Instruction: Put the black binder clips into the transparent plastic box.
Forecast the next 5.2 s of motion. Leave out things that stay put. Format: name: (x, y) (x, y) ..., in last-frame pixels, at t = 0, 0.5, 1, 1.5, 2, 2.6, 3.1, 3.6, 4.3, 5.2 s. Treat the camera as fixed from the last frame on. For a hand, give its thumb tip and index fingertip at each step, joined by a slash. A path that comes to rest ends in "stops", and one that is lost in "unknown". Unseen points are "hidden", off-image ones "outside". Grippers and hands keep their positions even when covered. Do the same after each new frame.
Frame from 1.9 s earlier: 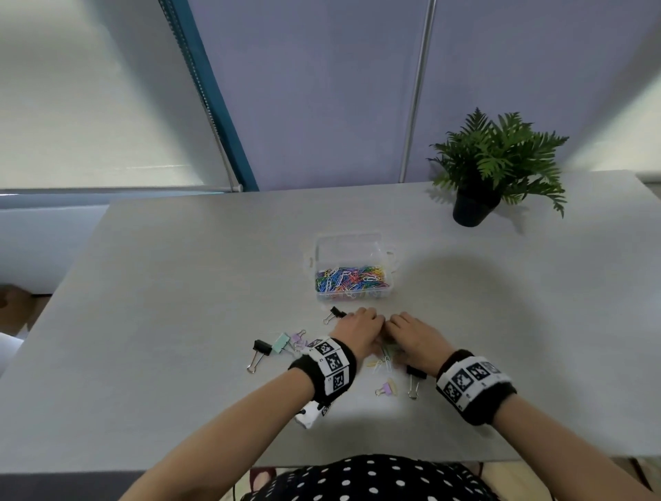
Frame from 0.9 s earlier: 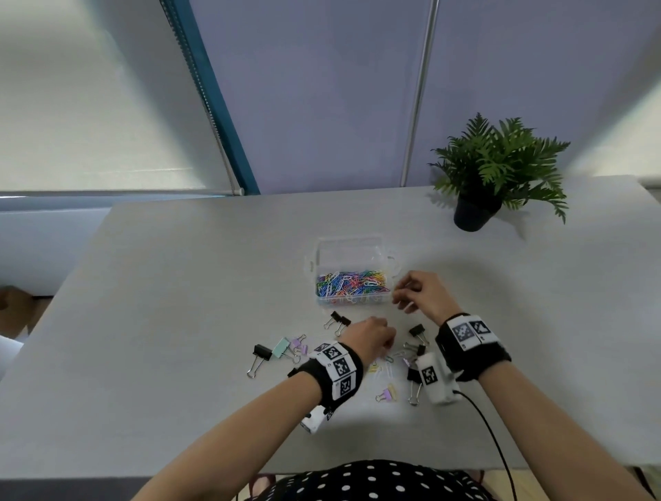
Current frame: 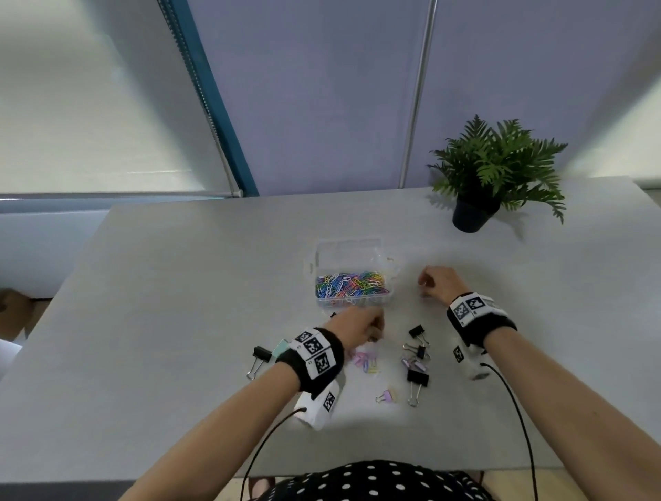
purple binder clip: (386, 397) (386, 397) (386, 397) (386, 397) (386, 397) (386, 397) (386, 397) (386, 397) (386, 397) (359, 382)
bunch of colored paper clips: (366, 363) (366, 363) (366, 363) (366, 363) (366, 363) (370, 370) (358, 346) (362, 319) (368, 279) hidden
left hand: (379, 329)/(379, 328) (331, 272)/(340, 266) (359, 324)/(367, 326) (344, 360)/(352, 346) (345, 365)/(342, 362) (350, 361)/(357, 364) (349, 346)/(358, 337) (355, 340)/(356, 339) (351, 271)/(356, 273) (367, 390)/(376, 389)
right hand: (426, 295)/(423, 287) (426, 305)/(416, 304) (384, 277)/(372, 275) (400, 351)/(395, 345) (411, 375)/(403, 359) (399, 409)/(388, 384) (383, 368)/(384, 364) (379, 371)/(364, 358) (381, 288)/(384, 281) (413, 400)/(409, 384)

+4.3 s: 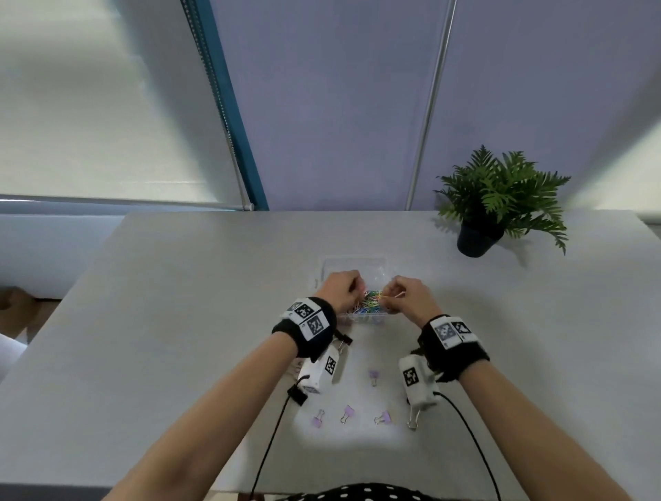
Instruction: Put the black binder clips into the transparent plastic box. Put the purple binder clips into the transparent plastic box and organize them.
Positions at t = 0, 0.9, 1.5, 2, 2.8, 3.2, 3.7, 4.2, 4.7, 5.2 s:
large black binder clip: (263, 367) (263, 367) (263, 367) (264, 368) (266, 370) (265, 310) (334, 263) (335, 271) stops
medium black binder clip: (297, 395) (297, 395) (297, 395) (297, 395) (297, 395) (297, 395) (297, 395) (297, 395) (305, 395) (300, 319)
mint green binder clip: (282, 362) (282, 362) (282, 362) (291, 363) (351, 272) stops
small black binder clip: (324, 380) (324, 380) (324, 380) (324, 380) (324, 380) (324, 380) (324, 380) (324, 380) (329, 381) (372, 346)
purple binder clip: (384, 417) (364, 404) (343, 390) (340, 372) stops
left hand: (355, 288)/(361, 291) (366, 410)/(375, 409) (363, 425)/(369, 424) (289, 364)/(270, 324) (271, 375)/(264, 367) (260, 314)/(268, 306) (323, 265)/(329, 257) (304, 342)/(309, 330) (318, 411)/(314, 359) (307, 390)/(306, 359)
right hand: (384, 307)/(387, 300) (412, 423)/(408, 406) (398, 445)/(393, 415) (356, 352)/(346, 351) (375, 355)/(368, 351) (361, 358)/(358, 357) (359, 315)/(358, 311) (347, 314)/(339, 311) (327, 385)/(320, 366) (366, 356)/(361, 352)

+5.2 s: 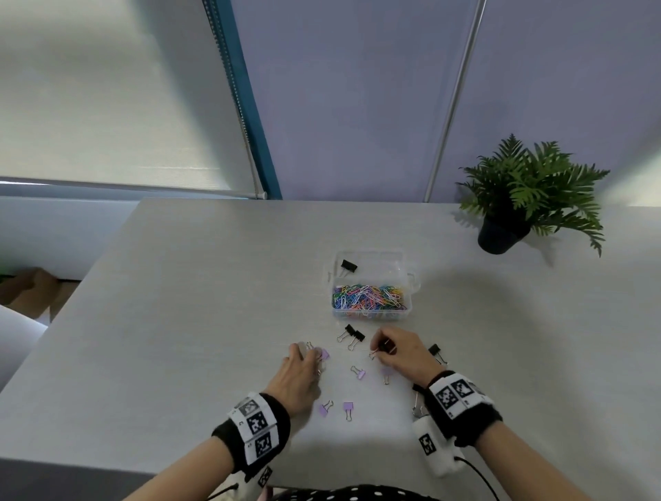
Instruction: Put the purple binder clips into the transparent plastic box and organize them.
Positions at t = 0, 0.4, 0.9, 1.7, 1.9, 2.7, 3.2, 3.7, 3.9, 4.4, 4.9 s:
large black binder clip: hidden (416, 400) (416, 400) (416, 400) (416, 400) (416, 400) (416, 400) (416, 400) (416, 400) (416, 400) (398, 410)
medium black binder clip: (312, 314) (310, 257) (357, 274) (357, 274) (357, 274) (357, 274) (357, 274) (357, 274) hidden hidden hidden
small black binder clip: (385, 345) (378, 310) (371, 274) (371, 274) (371, 274) (371, 274) (371, 274) (371, 274) (371, 274) hidden hidden
pair of small black binder clips: (354, 334) (354, 334) (354, 334) (357, 340) (353, 346) hidden hidden (340, 301) (348, 254) (367, 267) (367, 267)
small black binder clips: (434, 350) hidden hidden (426, 358) (416, 366) (405, 365) (408, 361) (408, 328) (392, 267) stops
left hand: (317, 386)/(317, 354) (312, 265)/(315, 254) (345, 260)/(358, 246) (353, 347)/(361, 329) (345, 348)/(356, 333) (342, 357)/(351, 338) (341, 354)/(347, 339) (344, 310)/(347, 308) (350, 264)/(350, 258) (331, 291)/(342, 279) (316, 347)/(321, 338)
right hand: (379, 354)/(374, 350) (403, 296)/(398, 290) (395, 267)/(386, 260) (429, 371)/(418, 348) (415, 377)/(410, 356) (401, 368)/(397, 352) (404, 363)/(406, 351) (408, 332)/(409, 330) (390, 271)/(395, 270) (405, 289)/(396, 282) (393, 421)/(393, 397)

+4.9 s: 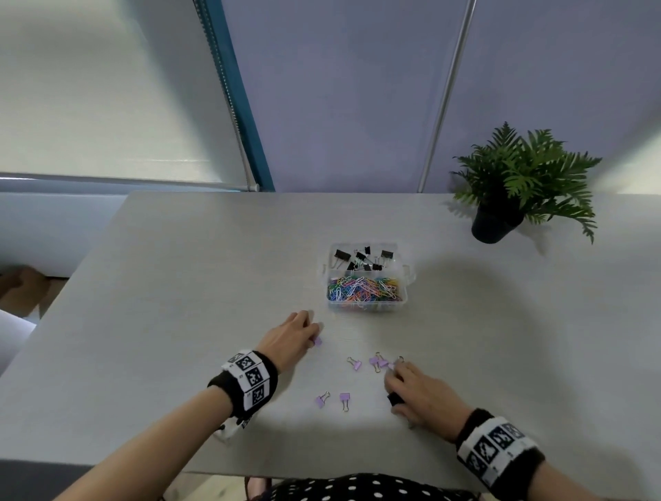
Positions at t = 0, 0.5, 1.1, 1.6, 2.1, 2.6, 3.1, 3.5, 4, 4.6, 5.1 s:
large black binder clip: (396, 399) hidden hidden (427, 320) (386, 245) (376, 256) (376, 256) (376, 256) (376, 256) (376, 256) hidden
purple binder clip: (374, 363) (374, 363) (374, 363) (374, 363) (374, 363) (378, 363) (374, 379) (371, 392) stops
pair of purple binder clips: (316, 340) (312, 342) (311, 347) (343, 244) hidden hidden hidden hidden hidden hidden hidden
left hand: (312, 339)/(316, 330) (306, 349)/(319, 319) (312, 350)/(313, 341) (345, 250)/(343, 241) (324, 328)/(332, 314) (320, 428)/(352, 415) (301, 468)/(326, 424) (319, 401)/(344, 379) (327, 395)/(338, 382) (353, 254)/(351, 249) (330, 284)/(315, 266)
right hand: (389, 410)/(389, 386) (407, 342)/(406, 349) (403, 360)/(402, 350) (414, 306)/(410, 307) (391, 227)/(386, 233) (378, 369)/(374, 346) (355, 369)/(347, 359) (374, 372)/(362, 365) (378, 365)/(368, 356) (385, 325)/(384, 318) (376, 257)/(370, 248)

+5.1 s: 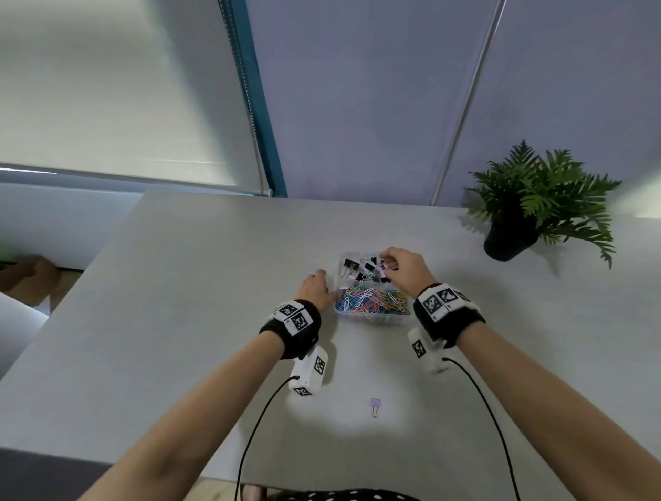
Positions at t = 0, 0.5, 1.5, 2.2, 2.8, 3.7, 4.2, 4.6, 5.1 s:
transparent plastic box: (373, 288) (367, 299) (358, 361) stops
left hand: (339, 294)/(324, 274) (329, 307)/(323, 287) (313, 373)/(315, 343) stops
right hand: (387, 269)/(381, 260) (388, 413)/(379, 409) (404, 368)/(380, 388) (395, 377)/(370, 389) (382, 383)/(363, 387) (376, 375)/(363, 388) (367, 378)/(333, 372) (370, 381)/(348, 377) (356, 381)/(326, 373)

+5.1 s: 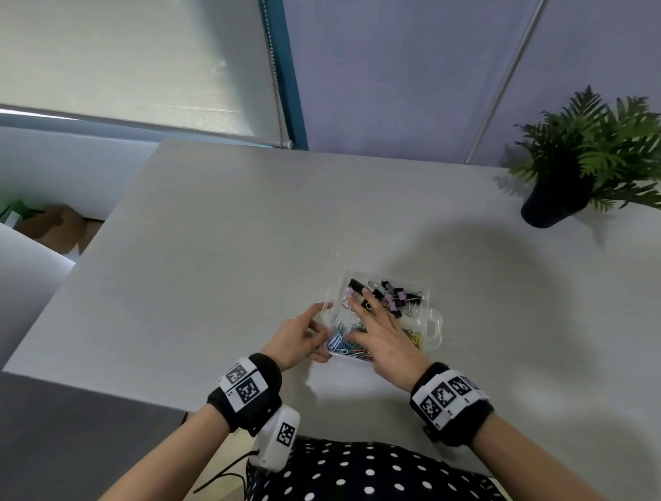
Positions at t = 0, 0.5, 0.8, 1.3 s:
right hand: (375, 342)/(345, 333) (382, 337)/(347, 315) (415, 346)/(371, 326) (418, 324)/(377, 314)

